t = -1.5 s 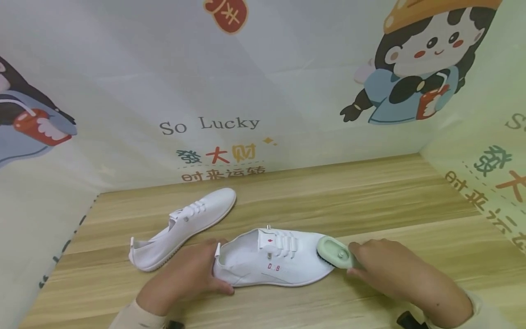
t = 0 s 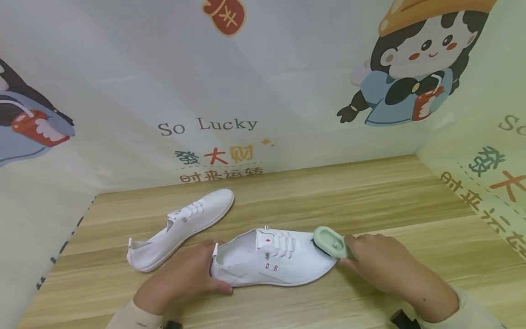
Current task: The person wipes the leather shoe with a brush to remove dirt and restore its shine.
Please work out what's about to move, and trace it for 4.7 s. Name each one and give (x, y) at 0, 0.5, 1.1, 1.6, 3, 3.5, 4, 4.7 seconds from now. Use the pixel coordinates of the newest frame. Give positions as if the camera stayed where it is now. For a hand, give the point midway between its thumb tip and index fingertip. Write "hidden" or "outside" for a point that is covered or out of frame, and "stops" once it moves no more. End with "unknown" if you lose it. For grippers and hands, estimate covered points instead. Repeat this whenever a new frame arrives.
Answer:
white leather shoe: (271, 258) (271, 259) (274, 258) (277, 247) (274, 249) (272, 254) (272, 262) (263, 270)
pale green shoe brush: (335, 245) (328, 253) (335, 243) (335, 227) (329, 231) (318, 237) (315, 241) (291, 254)
left hand: (227, 263) (228, 263) (229, 266) (228, 254) (236, 248) (230, 237) (230, 243) (232, 241)
right hand: (333, 252) (328, 258) (331, 252) (328, 231) (320, 232) (312, 230) (307, 235) (283, 250)

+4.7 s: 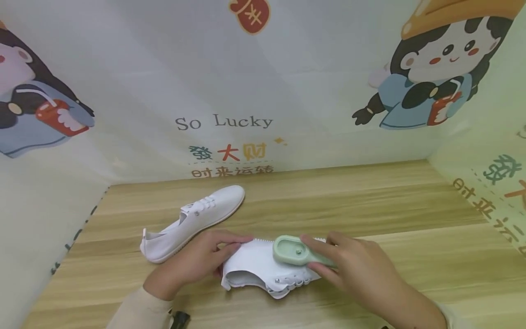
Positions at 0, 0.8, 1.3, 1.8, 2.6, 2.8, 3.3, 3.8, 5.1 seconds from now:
white leather shoe: (273, 267) (271, 278) (276, 275) (282, 264) (277, 268) (277, 274) (277, 279) (279, 278) (283, 264)
pale green shoe brush: (302, 252) (266, 261) (293, 258) (324, 258) (306, 259) (299, 259) (278, 262) (288, 261) (328, 259)
right hand: (294, 248) (261, 252) (286, 251) (316, 252) (298, 254) (292, 253) (272, 253) (283, 253) (319, 252)

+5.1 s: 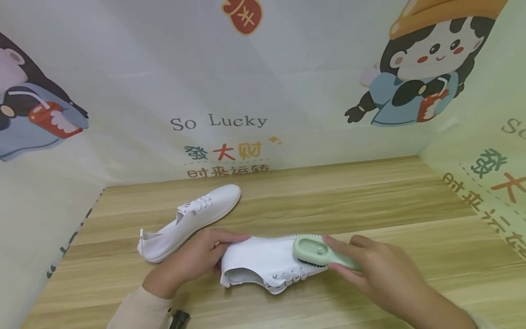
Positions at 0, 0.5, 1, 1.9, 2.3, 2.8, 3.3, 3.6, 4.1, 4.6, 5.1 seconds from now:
white leather shoe: (279, 260) (272, 274) (269, 275) (279, 259) (280, 258) (275, 266) (272, 276) (269, 278) (276, 270) (281, 249) (284, 244)
pale green shoe brush: (323, 253) (288, 256) (272, 257) (326, 251) (332, 251) (303, 254) (272, 260) (263, 261) (283, 254) (307, 224) (316, 210)
right hand: (314, 247) (282, 249) (267, 249) (318, 247) (323, 247) (295, 249) (266, 250) (259, 252) (278, 246) (298, 218) (309, 206)

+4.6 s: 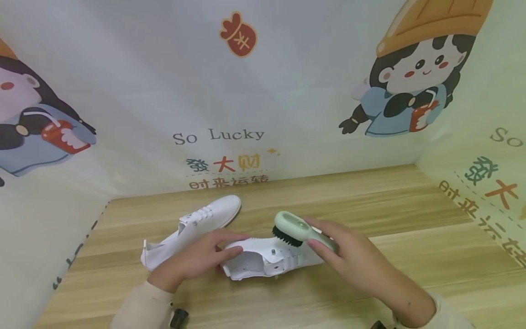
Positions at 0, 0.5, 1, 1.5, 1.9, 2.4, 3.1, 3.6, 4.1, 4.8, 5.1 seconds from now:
white leather shoe: (278, 257) (289, 247) (292, 245) (298, 238) (299, 228) (295, 215) stops
white leather shoe: (192, 229) (192, 229) (192, 229) (192, 229) (192, 229) (192, 229) (192, 229) (192, 229) (196, 228) (199, 250) (200, 265)
pale green shoe brush: (303, 232) (312, 218) (313, 215) (315, 214) (316, 213) (314, 214) (312, 217) stops
left hand: (241, 239) (241, 251) (244, 246) (246, 239) (252, 226) (260, 216) (249, 206) (205, 208) (197, 215) (195, 243) (200, 259)
right hand: (295, 226) (305, 214) (306, 212) (308, 211) (308, 210) (307, 211) stops

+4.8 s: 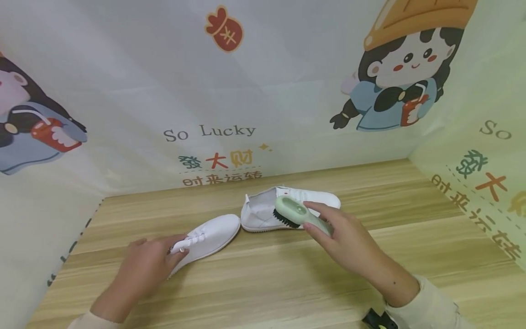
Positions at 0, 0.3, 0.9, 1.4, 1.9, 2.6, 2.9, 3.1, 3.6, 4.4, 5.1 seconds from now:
white leather shoe: (191, 247) (192, 262) (228, 278) (279, 293) (296, 303) (276, 276) (273, 278) (273, 278) (273, 274) (264, 285) (261, 289)
pale green shoe brush: (302, 216) (302, 215) (304, 215) (306, 212) (305, 213) (291, 233) (291, 234) (291, 234) (291, 230) (260, 272) (251, 272)
left hand: (187, 240) (192, 255) (222, 272) (265, 289) (284, 282) (259, 249) (250, 258) (250, 266) (237, 269) stops
right hand: (294, 211) (296, 210) (297, 209) (300, 208) (299, 209) (286, 225) (286, 226) (286, 226) (285, 225) (260, 263) (251, 262)

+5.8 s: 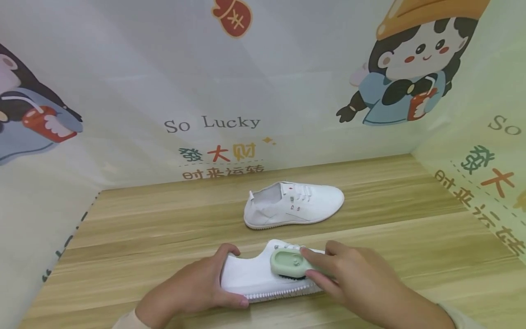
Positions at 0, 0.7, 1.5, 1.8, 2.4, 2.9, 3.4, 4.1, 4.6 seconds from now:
white leather shoe: (278, 278) (281, 274) (275, 284) (269, 288) (271, 285) (278, 279) (281, 273) (277, 276) (278, 285)
pale green shoe brush: (299, 265) (316, 261) (273, 269) (262, 269) (266, 267) (293, 261) (315, 255) (305, 260) (280, 267)
right hand: (293, 256) (309, 253) (269, 260) (259, 260) (263, 258) (287, 251) (307, 245) (298, 249) (278, 258)

